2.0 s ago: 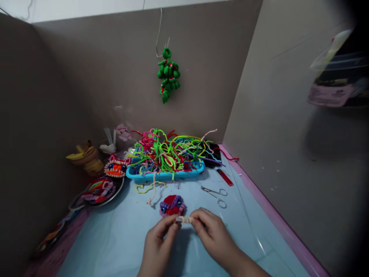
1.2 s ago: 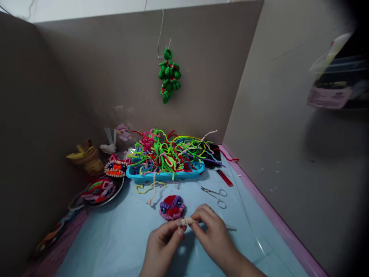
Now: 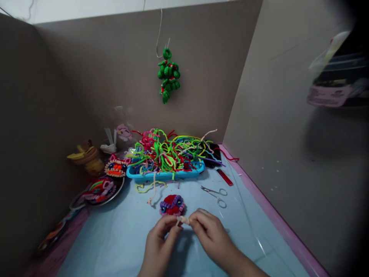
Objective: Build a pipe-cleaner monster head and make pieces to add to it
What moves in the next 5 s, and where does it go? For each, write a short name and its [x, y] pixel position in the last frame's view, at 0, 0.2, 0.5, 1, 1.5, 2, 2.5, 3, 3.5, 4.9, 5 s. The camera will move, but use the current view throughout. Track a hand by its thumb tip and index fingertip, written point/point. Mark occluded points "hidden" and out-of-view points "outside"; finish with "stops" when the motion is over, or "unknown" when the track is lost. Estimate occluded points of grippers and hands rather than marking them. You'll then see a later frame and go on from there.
cream coiled pipe cleaner: [184, 220] [185, 219] [185, 220] [184, 225] [183, 222] [181, 219] [180, 224] [181, 223] [180, 225] [143, 209] [128, 206]
translucent white stick: [203, 225] [203, 224] [208, 226] [209, 233] [200, 223] [199, 222] [205, 228] [210, 229] [213, 229] [174, 214] [184, 203]
left hand: [182, 226]/[182, 219] [184, 226]/[183, 225] [184, 225]/[182, 225] [184, 227]/[183, 226] [178, 222]/[178, 219] [175, 220]/[174, 216] [178, 224]/[177, 223] [179, 226]/[178, 227] [180, 224]/[178, 227] [147, 208]/[148, 207] [137, 204]/[138, 204]
right hand: [191, 219]/[189, 231] [193, 217]/[191, 227] [192, 219]/[192, 226] [195, 224]/[194, 233] [191, 228]/[185, 214] [191, 222]/[185, 221] [189, 226]/[184, 232] [190, 224]/[185, 228] [190, 225]/[185, 230] [194, 218]/[189, 223] [198, 210]/[195, 214]

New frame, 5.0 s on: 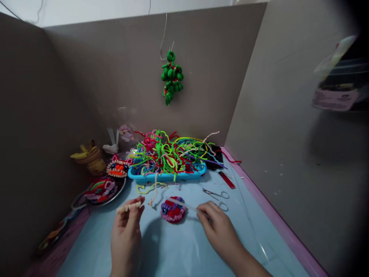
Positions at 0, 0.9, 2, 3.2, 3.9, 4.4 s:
cream coiled pipe cleaner: [130, 207] [184, 230] [169, 223] [182, 231] [182, 224] [181, 228]
translucent white stick: [186, 205] hidden [199, 211] stops
left hand: [139, 205]/[140, 205] [181, 233]/[183, 228] [163, 221]/[161, 215] [178, 234]/[183, 231] [174, 227]/[179, 224] [172, 226]/[178, 224]
right hand: [200, 213]/[197, 217] [190, 231]/[185, 230] [175, 233]/[176, 229] [185, 232]/[186, 236] [187, 226]/[189, 232] [185, 233]/[186, 234]

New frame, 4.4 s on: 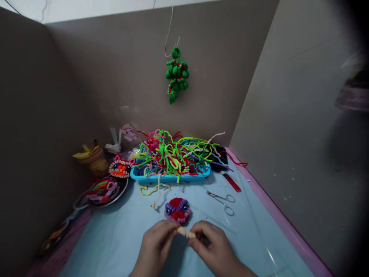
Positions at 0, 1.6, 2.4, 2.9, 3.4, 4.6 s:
cream coiled pipe cleaner: [186, 232] [149, 204] [152, 207] [154, 207] [155, 208] [157, 208]
tangle of colorful pipe cleaners: [175, 155] [175, 155] [180, 157] [184, 157] [180, 159] [182, 155]
left hand: [175, 231]/[182, 229] [147, 203]/[146, 201] [143, 203]/[144, 204] [147, 204]/[146, 206] [148, 205]/[146, 208] [151, 205]/[150, 210]
right hand: [190, 238]/[191, 239] [174, 200]/[173, 208] [140, 159]/[141, 155] [154, 133]/[156, 142] [153, 139]/[153, 134] [146, 139]/[148, 138]

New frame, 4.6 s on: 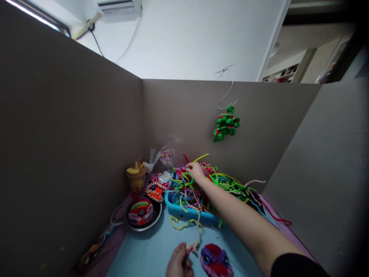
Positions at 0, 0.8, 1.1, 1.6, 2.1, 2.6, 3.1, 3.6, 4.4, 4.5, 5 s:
purple pipe cleaner: hidden [233, 138] [242, 126] [180, 228] [180, 237] [185, 245] [185, 248] [230, 265] outside [239, 271] outside
pink pipe-cleaner dome: [180, 172] [180, 172] [180, 172] [180, 172] [183, 171] [190, 170] [185, 187] stops
tangle of colorful pipe cleaners: [210, 189] [215, 187] [218, 188] stops
right hand: [184, 165]/[185, 164] [238, 130]/[239, 131] [248, 122]/[250, 123] [175, 213]/[172, 209] [181, 164]/[181, 162] [193, 161]/[189, 161] [189, 173]/[187, 170] [248, 269]/[239, 240] outside outside outside

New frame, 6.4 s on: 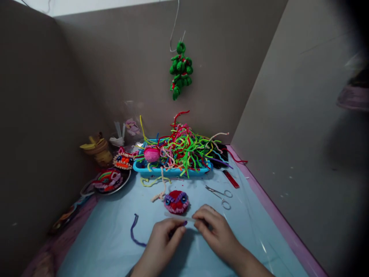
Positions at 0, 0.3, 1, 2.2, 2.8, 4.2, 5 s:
translucent white stick: [186, 219] [183, 226] [181, 227] hidden hidden hidden hidden
purple pipe cleaner: [142, 244] [142, 244] [145, 245] [143, 228] [143, 229] [147, 224] [146, 224]
left hand: [184, 227]/[189, 228] [185, 228]/[191, 226] [189, 232]/[194, 235] [182, 230]/[184, 234] [188, 244]/[184, 248] [182, 230]/[184, 232] [188, 237]/[188, 244]
right hand: [196, 221]/[193, 223] [193, 227]/[188, 225] [191, 225]/[188, 229] [191, 233]/[189, 238] [188, 251]/[189, 255] [193, 224]/[190, 228] [194, 241]/[190, 247]

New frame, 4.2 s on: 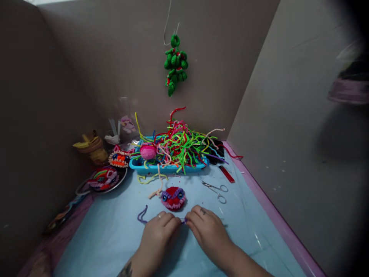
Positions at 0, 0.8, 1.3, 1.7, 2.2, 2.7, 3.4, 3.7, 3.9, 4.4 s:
translucent white stick: hidden hidden [177, 225] [178, 218] [175, 216] [175, 218] [178, 211] [178, 212] hidden hidden
purple pipe cleaner: [144, 221] [143, 221] [140, 240] [145, 236] [142, 239] [143, 241] [144, 241] [143, 238] [141, 235] [138, 236]
left hand: [179, 225]/[181, 227] [184, 232]/[185, 239] [185, 228]/[188, 233] [183, 227]/[188, 225] [181, 221]/[182, 226] [180, 223]/[183, 229] [183, 222]/[185, 221] [180, 224]/[183, 224] [175, 226]/[180, 225] [176, 230]/[181, 230]
right hand: [189, 219]/[186, 223] [190, 235]/[186, 241] [187, 224]/[186, 230] [189, 219]/[187, 223] [189, 221]/[184, 225] [189, 225]/[183, 225] [191, 217]/[187, 222] [192, 217]/[186, 222] [192, 219]/[187, 224] [191, 224]/[186, 232]

